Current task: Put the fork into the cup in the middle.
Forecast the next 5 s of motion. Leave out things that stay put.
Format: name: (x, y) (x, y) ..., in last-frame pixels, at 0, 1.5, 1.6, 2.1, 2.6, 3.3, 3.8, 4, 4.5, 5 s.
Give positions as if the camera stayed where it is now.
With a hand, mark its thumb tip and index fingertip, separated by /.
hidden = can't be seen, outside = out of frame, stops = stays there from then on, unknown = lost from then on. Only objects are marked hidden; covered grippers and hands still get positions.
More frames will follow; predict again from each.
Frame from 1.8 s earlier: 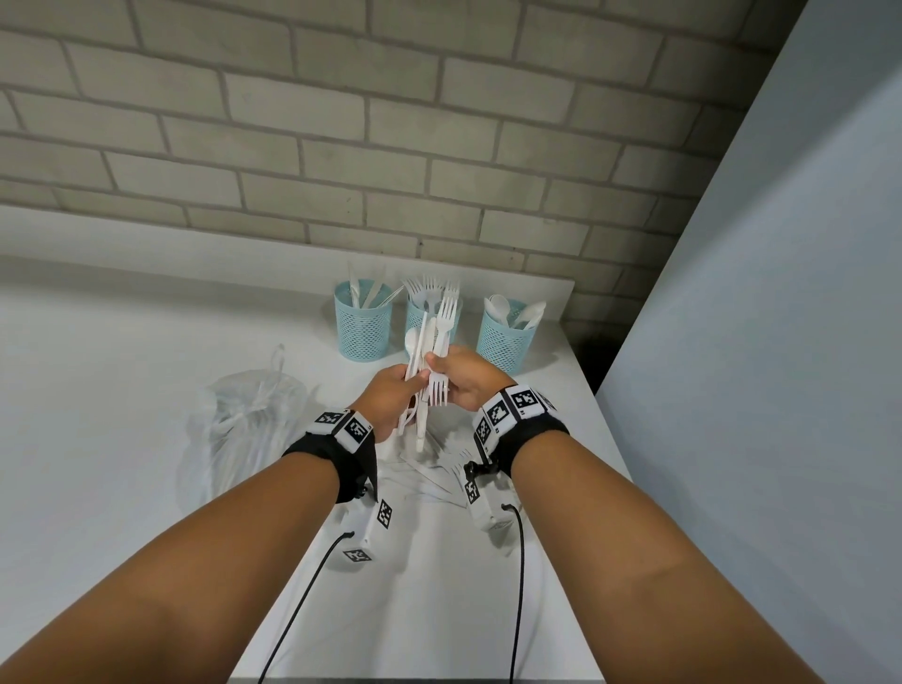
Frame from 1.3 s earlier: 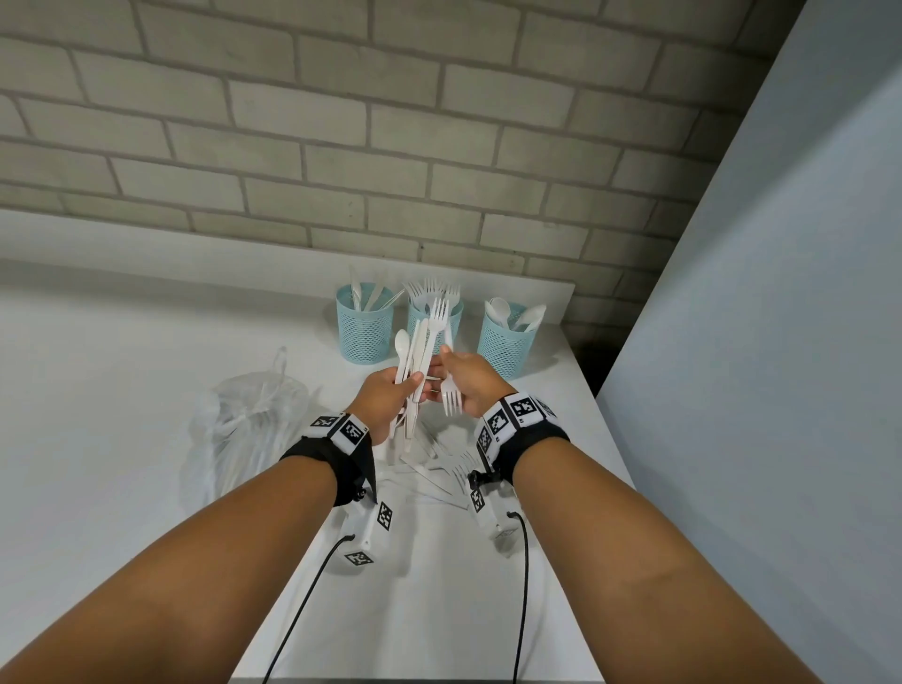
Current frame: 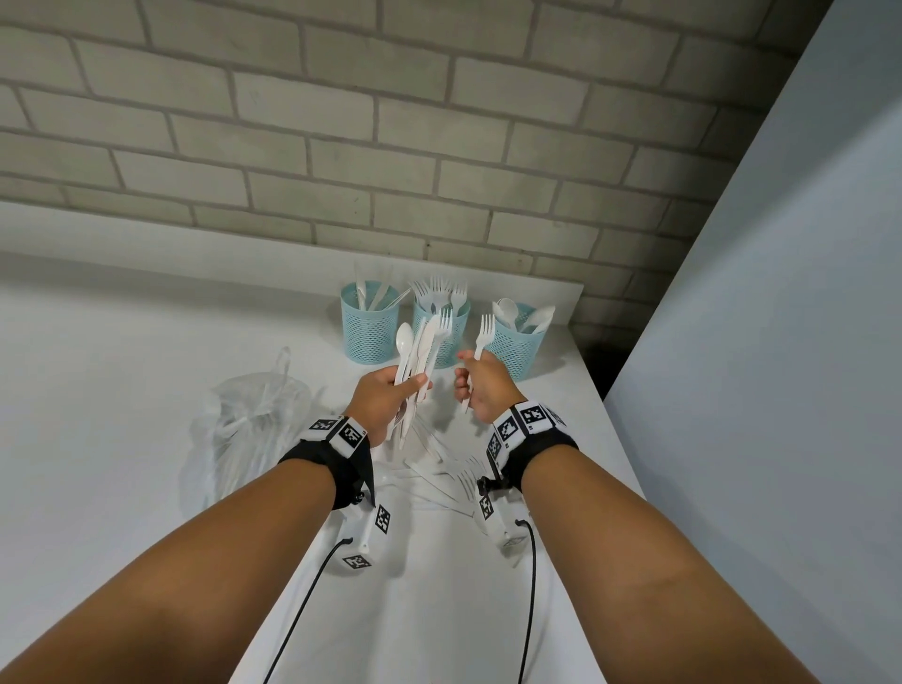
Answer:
bunch of white plastic cutlery: (417, 367) (405, 349) (405, 348) (410, 344) (362, 345) (358, 344) (374, 359) (395, 371) (399, 349) (394, 350)
white plastic knife: hidden (411, 349) (412, 347) (422, 339) (430, 310) (379, 291) hidden hidden hidden hidden
white plastic fork: hidden hidden hidden hidden (364, 351) (359, 347) (386, 343) (412, 361) (446, 374) (478, 262)
left hand: (424, 377)/(428, 377) (417, 352)/(423, 347) (418, 350)/(423, 346) (425, 342)/(431, 341) (382, 344)/(392, 354) (370, 340)/(377, 346) (396, 343)/(396, 352) (418, 357)/(423, 362) (423, 343)/(428, 348) (397, 331)/(409, 333)
right hand: (465, 361)/(460, 358) (441, 269)/(453, 251) (441, 256)/(445, 252) (413, 324)/(417, 333) (435, 289)/(429, 288) (376, 274)/(386, 268) (384, 296)/(396, 319) (422, 323)/(430, 332) (460, 382)/(455, 382) (462, 277)/(465, 269)

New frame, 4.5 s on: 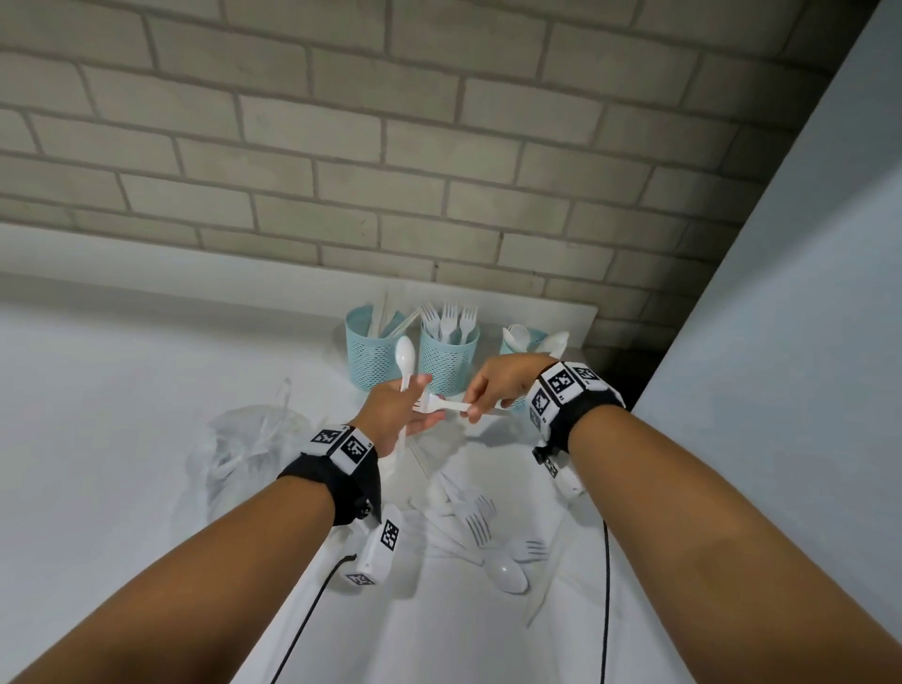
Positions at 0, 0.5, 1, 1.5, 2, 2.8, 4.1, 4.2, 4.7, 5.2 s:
bunch of white plastic cutlery: (404, 381) (399, 381) (415, 378) (513, 327) hidden hidden hidden hidden hidden hidden
white plastic fork: (454, 406) (488, 288) hidden hidden hidden hidden hidden hidden hidden hidden
pair of white plastic forks: hidden hidden hidden hidden (458, 500) (458, 500) hidden hidden (459, 475) (429, 406)
left hand: (430, 375)/(436, 379) (402, 362)/(416, 362) (419, 373)/(429, 368) (449, 387)/(453, 390) (443, 446)/(426, 418) (410, 465)/(344, 430) (448, 466)/(418, 442) (445, 460)/(415, 440) (442, 450)/(444, 448) (437, 393)/(441, 397)
right hand: (469, 416)/(464, 414) (472, 303)/(474, 295) (414, 313)/(425, 301) (542, 274)/(540, 268) (532, 336)/(529, 336) (576, 457)/(581, 459) (491, 458)/(489, 453) (486, 449)/(487, 446) (442, 447)/(457, 453) (453, 394)/(446, 394)

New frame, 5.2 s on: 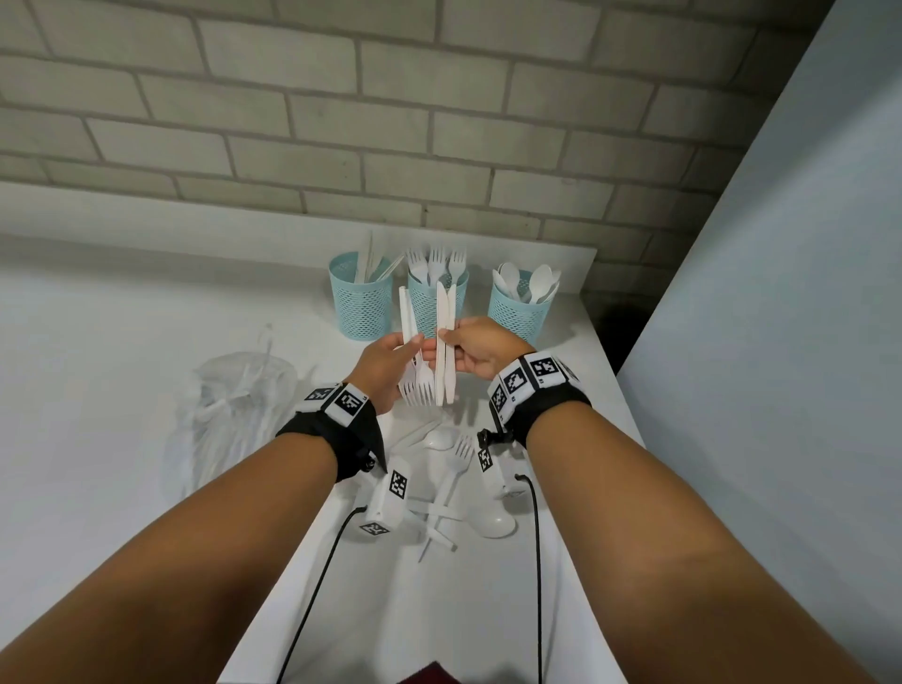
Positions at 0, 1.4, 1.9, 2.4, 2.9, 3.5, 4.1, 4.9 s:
pair of white plastic knives: (445, 344) (417, 315) (413, 279) (379, 244) (359, 260) stops
pair of white plastic forks: (414, 350) (389, 344) (375, 330) (348, 324) (396, 304) (453, 348) (430, 359) (458, 245)
left hand: (422, 336)/(427, 341) (401, 340)/(402, 334) (384, 325)/(387, 320) (354, 315)/(357, 309) (397, 323)/(393, 313) (419, 342)/(411, 333) (399, 325)/(393, 311) (394, 401)/(385, 392)
right hand: (439, 337)/(434, 338) (411, 290)/(411, 306) (417, 252)/(412, 256) (371, 232)/(374, 231) (382, 256)/(404, 287) (452, 345)/(454, 353) (413, 353)/(406, 362) (440, 259)/(441, 256)

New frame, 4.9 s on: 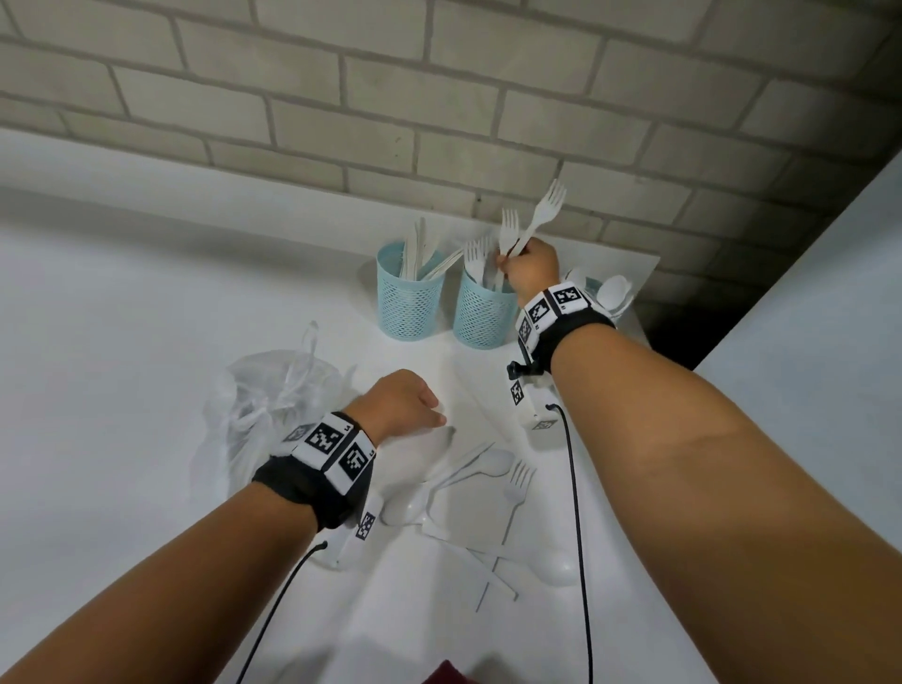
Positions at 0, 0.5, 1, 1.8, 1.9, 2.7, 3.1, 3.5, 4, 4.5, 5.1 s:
pair of white plastic forks: (519, 243) (497, 270) (497, 270) (497, 270) (497, 270) hidden hidden hidden hidden hidden hidden
white plastic knife: hidden (479, 406) (471, 402) (533, 442) (536, 443) (549, 410) (531, 379) (561, 361) (512, 218) (435, 243) hidden
white plastic fork: (507, 525) (507, 525) (507, 525) (519, 490) (518, 486) (468, 403) (447, 379) (442, 364) (396, 334) (382, 329) (407, 296)
bunch of white plastic spoons: (458, 529) (458, 529) (486, 547) (491, 507) (492, 501) (477, 422) (451, 411) (450, 400) (414, 384) (404, 383) (434, 362)
left hand: (444, 416)/(432, 402) (459, 532)/(447, 439) (509, 597)/(472, 458) (501, 540)/(470, 468) (492, 531)/(466, 480) (473, 430)/(481, 430) (457, 388)/(460, 407) (451, 376)/(461, 393) (408, 345)/(425, 355) (390, 340)/(407, 344) (421, 310)/(437, 305)
right hand: (499, 258)/(499, 254) (462, 327)/(465, 325) (493, 417)/(500, 410) (533, 446)/(546, 445) (534, 442)/(545, 448) (524, 390)/(524, 394) (514, 374)/(506, 367) (556, 329)/(530, 341) (504, 229)/(506, 216) (447, 237)/(450, 221) (446, 308)/(480, 354)

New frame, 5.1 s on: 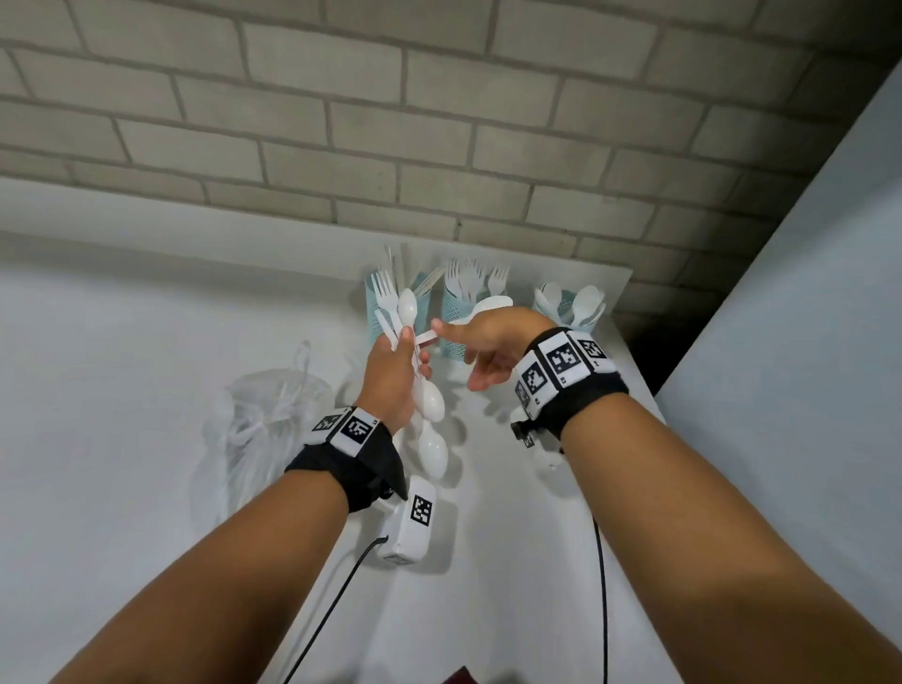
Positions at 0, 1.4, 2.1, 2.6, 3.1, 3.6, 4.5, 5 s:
white plastic fork: (393, 313) (379, 331) (421, 335) (441, 333) (448, 342) (459, 338) (377, 330) (388, 330)
bunch of white plastic spoons: (421, 374) (445, 359) (512, 319) (509, 334) (501, 336) (503, 335) (492, 380) (521, 358)
left hand: (407, 326)/(422, 320) (411, 342)/(417, 340) (439, 349)/(448, 345) (450, 349)/(463, 351) (453, 345)/(464, 348) (464, 350)/(477, 348) (397, 328)/(402, 324) (403, 325)/(414, 328)
right hand: (430, 322)/(465, 365) (501, 340)/(504, 341) (504, 295)/(499, 316) (465, 325)/(469, 337) (460, 329)/(473, 334) (469, 327)/(471, 335) (448, 384)/(454, 388) (483, 356)/(489, 359)

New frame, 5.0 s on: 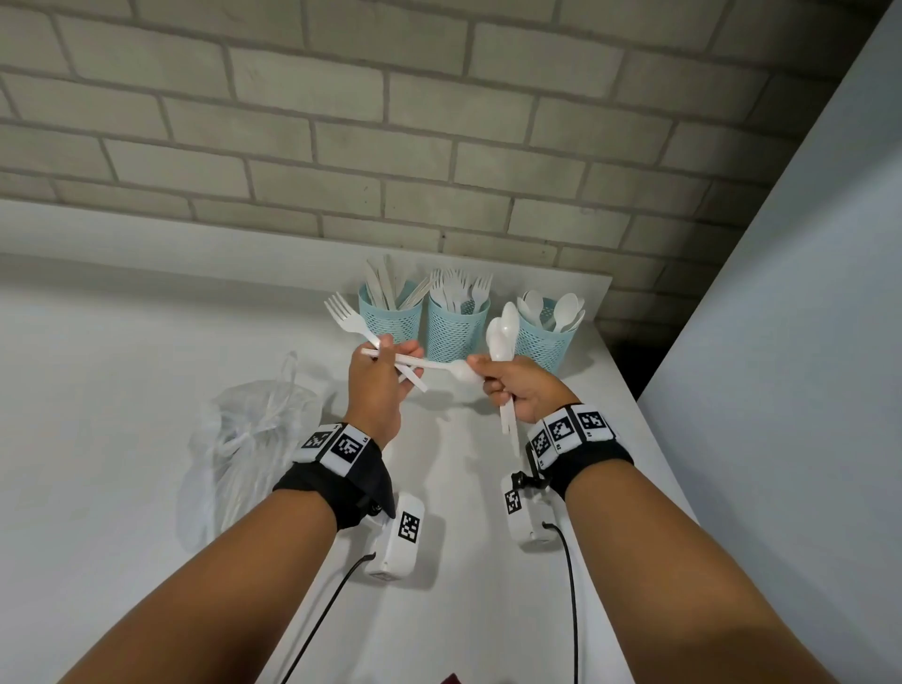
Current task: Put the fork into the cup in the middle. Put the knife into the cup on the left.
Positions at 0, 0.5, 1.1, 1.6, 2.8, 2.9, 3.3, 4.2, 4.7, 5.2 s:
white plastic fork: (374, 340) (436, 363) (423, 378) (421, 374) (455, 294) (451, 291) (449, 242) hidden hidden hidden
bunch of white plastic spoons: (505, 364) (508, 346) (517, 314) (467, 316) (505, 363) (519, 347) (586, 256) (564, 292) (554, 311) (554, 311)
left hand: (388, 335)/(399, 337) (458, 381)/(454, 367) (453, 384)/(461, 370) (431, 359)/(458, 361) (457, 298)/(475, 299) (460, 283)/(467, 268) (457, 230)/(458, 216) (479, 289)/(476, 264) (379, 277)/(378, 267) (282, 432)/(206, 405)
right hand: (468, 363)/(473, 366) (474, 336)/(487, 341) (498, 289)/(497, 295) (442, 291)/(445, 292) (485, 331)/(481, 356) (498, 316)/(494, 343) (576, 222)/(569, 242) (538, 293)/(538, 277) (479, 282)/(484, 255) (252, 374)/(275, 350)

